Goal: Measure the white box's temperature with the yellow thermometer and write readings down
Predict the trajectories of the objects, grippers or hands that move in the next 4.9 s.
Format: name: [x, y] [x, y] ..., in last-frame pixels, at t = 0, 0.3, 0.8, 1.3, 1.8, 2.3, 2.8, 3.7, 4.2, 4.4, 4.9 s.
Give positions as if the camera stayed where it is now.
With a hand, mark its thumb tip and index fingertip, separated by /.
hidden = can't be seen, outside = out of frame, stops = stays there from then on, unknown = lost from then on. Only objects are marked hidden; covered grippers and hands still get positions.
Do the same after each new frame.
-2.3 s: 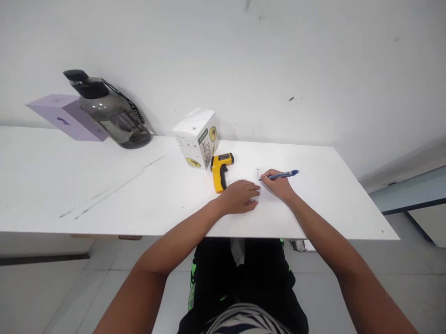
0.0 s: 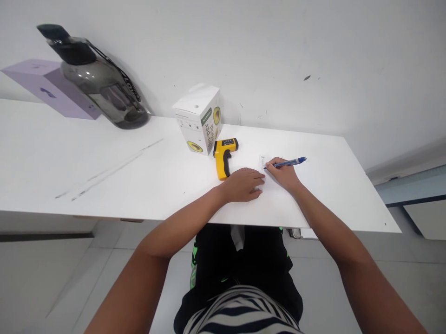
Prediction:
blue pen: [286, 163] [285, 164] [294, 157] [289, 166] [276, 153] [284, 151] stops
yellow infrared thermometer: [223, 155] [223, 155] [223, 155] [226, 148] [229, 150] [252, 144] [265, 150] [254, 157] [259, 153] [258, 153] [264, 151]
white box with avocado print: [198, 118] [198, 118] [198, 118] [198, 118] [198, 118] [198, 118] [198, 118] [214, 124] [235, 127] [235, 127] [222, 120]
left hand: [261, 191]/[265, 185] [261, 191]/[265, 185] [259, 178]/[258, 175] [231, 163]/[217, 142] [226, 164]/[217, 144] [242, 153]/[246, 150] [230, 147]/[223, 143] [222, 140]/[205, 134] [233, 148]/[225, 133] [234, 149]/[225, 133] [227, 142]/[210, 131]
right hand: [267, 164]/[268, 169] [267, 165]/[268, 169] [274, 156]/[274, 160] [279, 154]/[279, 152] [288, 157]/[287, 154] [256, 158]/[245, 156] [254, 151]/[252, 151] [240, 162]/[244, 161] [243, 167]/[246, 162] [243, 166]/[245, 162] [246, 160]/[250, 156]

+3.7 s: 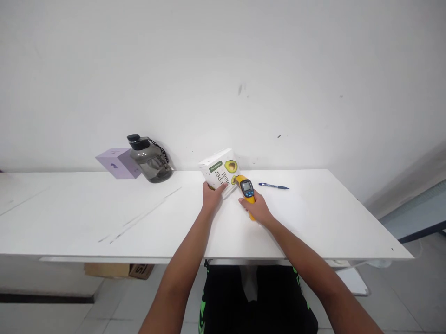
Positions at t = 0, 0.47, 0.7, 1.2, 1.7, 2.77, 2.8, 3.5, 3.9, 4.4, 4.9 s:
blue pen: [273, 186] [273, 186] [273, 186] [273, 186] [273, 186] [273, 186] [273, 186] [273, 185] [274, 188] [293, 196] [277, 202]
yellow infrared thermometer: [247, 193] [248, 190] [247, 190] [251, 188] [259, 185] [235, 194] [235, 193] [227, 189] stops
white box with avocado print: [220, 173] [234, 173] [234, 173] [225, 170] [209, 168] [204, 169] stops
left hand: [226, 183]/[214, 180] [233, 188]/[227, 178] [234, 189]/[227, 178] [229, 184]/[217, 178] [218, 179]/[204, 178] [214, 182]/[195, 179] [214, 182]/[195, 179] [256, 212]/[253, 215] [245, 201]/[246, 205] [264, 219]/[262, 202] [264, 220]/[262, 201]
right hand: [240, 198]/[244, 197] [241, 201]/[244, 197] [242, 201]/[244, 198] [244, 196]/[248, 193] [251, 190]/[255, 193] [235, 203]/[240, 194] [234, 203]/[240, 194] [284, 189]/[283, 187] [288, 185]/[285, 184] [280, 186]/[279, 183] [262, 205]/[261, 204]

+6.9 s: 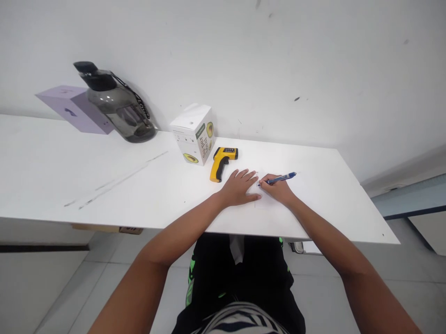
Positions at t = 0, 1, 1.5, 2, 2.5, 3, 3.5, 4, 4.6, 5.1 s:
blue pen: [278, 179] [279, 179] [285, 171] [285, 175] [277, 163] [284, 166] stops
yellow infrared thermometer: [222, 161] [222, 161] [222, 161] [225, 157] [225, 156] [221, 155] [249, 155] [260, 160] [258, 171] [259, 169]
white box with avocado print: [194, 134] [194, 134] [194, 134] [194, 134] [194, 134] [194, 134] [194, 134] [194, 134] [195, 131] [230, 144]
left hand: [261, 197]/[260, 177] [261, 198]/[260, 177] [258, 193]/[260, 174] [223, 160]/[210, 149] [225, 161]/[214, 159] [225, 164]/[215, 165] [238, 162]/[245, 172] [241, 166]/[240, 179] [208, 151]/[181, 143] [229, 157]/[220, 148]
right hand: [261, 181]/[261, 185] [261, 183]/[261, 187] [268, 173]/[268, 178] [286, 171]/[285, 163] [290, 168]/[290, 167] [292, 160]/[290, 152] [249, 165]/[238, 167] [256, 164]/[244, 162] [245, 172]/[243, 165] [244, 176]/[245, 172]

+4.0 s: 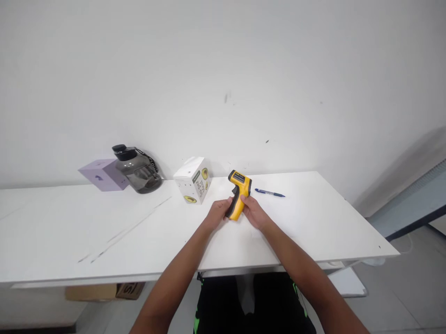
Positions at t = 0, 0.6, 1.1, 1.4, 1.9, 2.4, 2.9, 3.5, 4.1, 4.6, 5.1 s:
yellow infrared thermometer: [239, 193] [241, 201] [241, 199] [237, 197] [238, 197] [248, 190] [249, 189] [248, 190] [231, 197] [217, 206] [224, 208]
white box with avocado print: [193, 180] [195, 177] [222, 183] [227, 184] [227, 183] [212, 178] [211, 179] [211, 179] [205, 179] [197, 177] [197, 177]
left hand: [231, 199]/[234, 211] [206, 191]/[184, 188] [222, 193]/[215, 187] [225, 197]/[218, 187] [225, 197]/[218, 187] [217, 192]/[202, 186] [215, 192]/[202, 186] [217, 191]/[202, 186] [212, 190]/[196, 187] [206, 190]/[188, 188] [208, 190]/[184, 187]
right hand: [242, 196]/[234, 196] [235, 204]/[234, 198] [235, 207]/[237, 204] [234, 211]/[235, 204] [233, 212]/[234, 205] [241, 199]/[245, 193] [242, 198]/[245, 195] [242, 198]/[245, 194] [233, 212]/[235, 193] [224, 216]/[222, 204] [248, 194]/[245, 187]

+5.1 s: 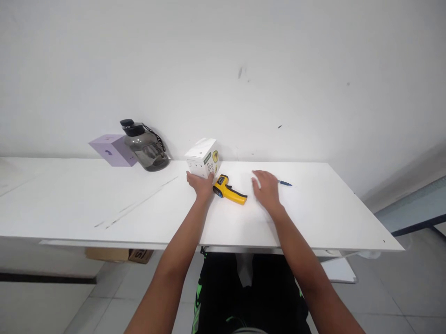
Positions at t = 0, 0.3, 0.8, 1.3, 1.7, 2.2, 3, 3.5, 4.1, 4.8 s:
blue pen: [282, 183] [273, 179] [271, 170] [270, 171] [269, 174] [266, 185] [263, 187] [267, 193] stops
yellow infrared thermometer: [228, 189] [228, 189] [223, 185] [216, 180] [218, 177] [231, 177] [226, 177] stops
left hand: [214, 172]/[190, 167] [230, 179]/[215, 164] [243, 199]/[248, 195] [236, 197]/[242, 202] [232, 193]/[236, 187] [226, 190]/[226, 179] [257, 209]/[256, 191] stops
right hand: [254, 179]/[252, 172] [281, 183]/[277, 175] [276, 176]/[274, 172] [275, 178]/[273, 174] [270, 178]/[272, 174] [267, 176]/[266, 168] [254, 182]/[254, 178] [255, 195]/[254, 199] stops

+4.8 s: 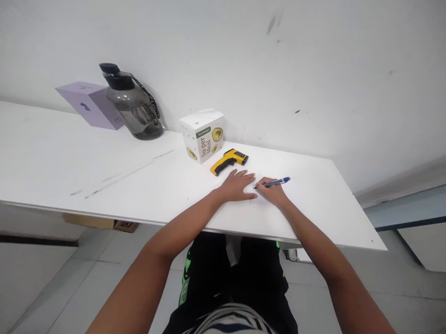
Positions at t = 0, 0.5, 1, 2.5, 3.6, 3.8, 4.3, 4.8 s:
blue pen: [273, 183] [274, 184] [275, 183] [293, 176] [266, 186] [268, 181] [279, 181] [279, 181]
left hand: [258, 197]/[258, 179] [258, 197]/[258, 179] [258, 198]/[258, 179] [257, 197]/[257, 181] [256, 192]/[254, 177] [253, 181]/[253, 172] [207, 148]/[171, 140] [207, 149]/[182, 141]
right hand: [258, 184]/[257, 188] [259, 183]/[259, 187] [258, 183]/[259, 187] [280, 167]/[276, 169] [273, 182]/[264, 171] [281, 181]/[272, 171] [242, 170]/[244, 164] [220, 167]/[226, 164]

